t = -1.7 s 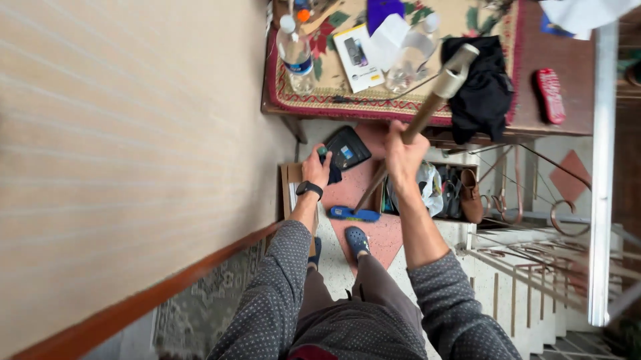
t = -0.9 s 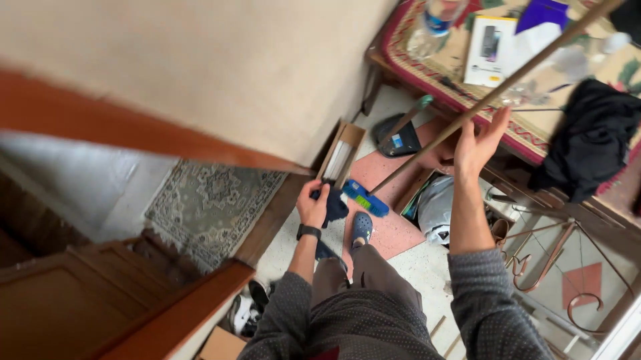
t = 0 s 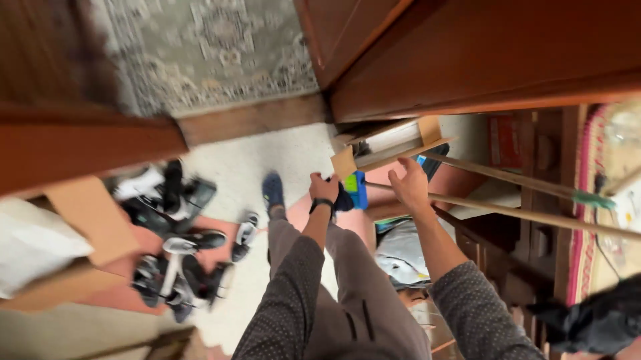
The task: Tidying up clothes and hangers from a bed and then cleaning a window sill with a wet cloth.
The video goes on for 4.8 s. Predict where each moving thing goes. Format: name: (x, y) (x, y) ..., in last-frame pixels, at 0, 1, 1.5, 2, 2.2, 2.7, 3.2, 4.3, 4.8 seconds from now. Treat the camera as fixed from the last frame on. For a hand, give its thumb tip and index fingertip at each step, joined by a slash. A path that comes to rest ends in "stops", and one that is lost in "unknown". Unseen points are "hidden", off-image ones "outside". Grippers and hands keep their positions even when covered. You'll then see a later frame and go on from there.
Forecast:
dark navy cloth: (342, 197) (281, 201) (279, 212) (283, 207) (283, 202) (273, 203) (265, 185) outside outside
flat brown cardboard box: (389, 143) (313, 165) (307, 165) (308, 160) (306, 156) (307, 155) (313, 156) outside hidden
left hand: (335, 174)/(319, 175) (286, 182)/(281, 187) (289, 185)/(284, 186) (289, 182)/(269, 167) (289, 186)/(258, 167) (281, 188)/(267, 169) (292, 176)/(290, 151) outside unknown
right hand: (390, 173)/(398, 158) (314, 193)/(312, 186) (326, 193)/(323, 162) (331, 185)/(317, 163) (332, 180)/(318, 160) (323, 187)/(314, 170) (325, 180)/(298, 156) outside outside

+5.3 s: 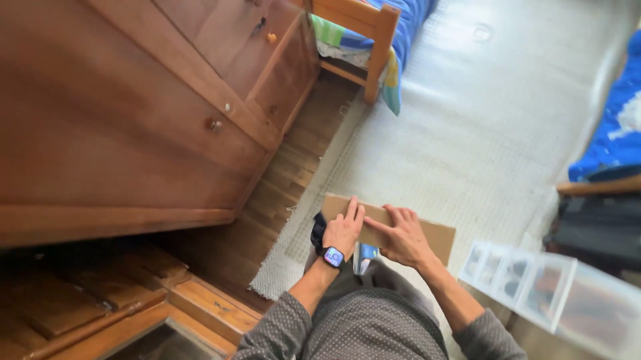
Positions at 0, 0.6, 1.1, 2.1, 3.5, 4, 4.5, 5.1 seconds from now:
dark navy cloth: (319, 232) (310, 103) (307, 100) (317, 150) outside outside outside outside
flat brown cardboard box: (389, 230) (359, 75) (351, 50) (333, 37) hidden hidden hidden hidden
left hand: (350, 229)/(358, 207) (329, 122)/(326, 101) (301, 92)/(303, 89) (306, 150)/(294, 156) outside outside outside outside
right hand: (381, 251)/(366, 220) (359, 126)/(346, 97) (350, 93)/(341, 74) (312, 144)/(313, 153) outside outside outside outside

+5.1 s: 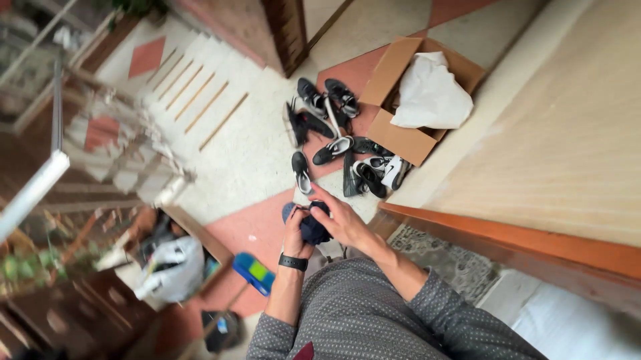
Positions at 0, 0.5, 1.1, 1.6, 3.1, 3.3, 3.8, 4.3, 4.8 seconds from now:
dark navy cloth: (314, 225) (292, 199) (292, 215) (290, 205) (327, 55) (348, 8) outside outside outside
left hand: (308, 211)/(304, 215) (289, 190)/(295, 180) (288, 202)/(292, 198) (283, 185)/(286, 179) (321, 44)/(322, 42) outside/(341, 1) outside outside outside
right hand: (311, 212)/(309, 191) (309, 188)/(317, 168) (329, 208)/(331, 201) (337, 182)/(352, 162) (321, 54)/(339, 52) outside/(362, 1) outside outside outside

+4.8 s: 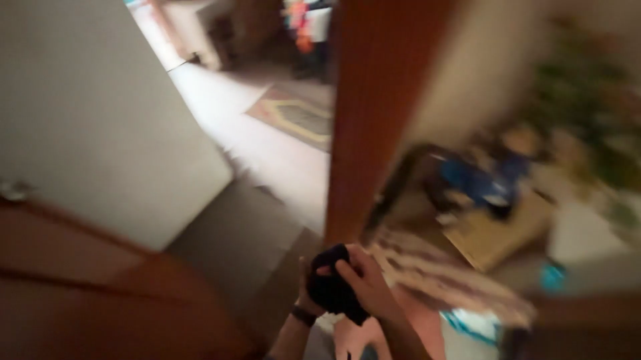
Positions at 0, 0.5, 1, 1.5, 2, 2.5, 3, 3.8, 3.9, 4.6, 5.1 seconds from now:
dark navy cloth: (335, 285) (262, 150) (247, 61) outside outside outside outside outside outside hidden hidden
left hand: (308, 260)/(341, 260) (236, 160)/(241, 158) (225, 63)/(236, 68) (210, 8)/(210, 13) outside outside outside outside outside outside outside
right hand: (337, 260)/(332, 255) (282, 121)/(280, 129) (255, 39)/(254, 44) outside outside outside outside outside outside outside outside

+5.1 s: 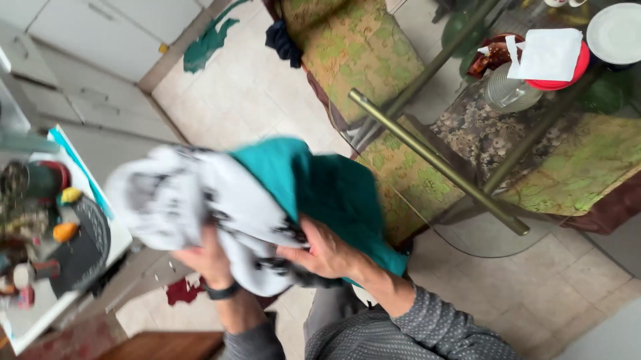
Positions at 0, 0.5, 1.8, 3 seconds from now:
white fleece garment with black print: (210, 215) outside (234, 242) (282, 219)
teal quilted jacket: (325, 195) (113, 39) (300, 65) (300, 65)
chair with green floral cushion: (401, 190) (401, 190) (380, 204) (375, 204)
left hand: (222, 211)/(208, 208) outside (211, 233)/(189, 234) (310, 200)/(296, 191)
right hand: (284, 250)/(286, 211) (283, 209)/(293, 183) (347, 245)/(357, 219) (380, 261)/(389, 264)

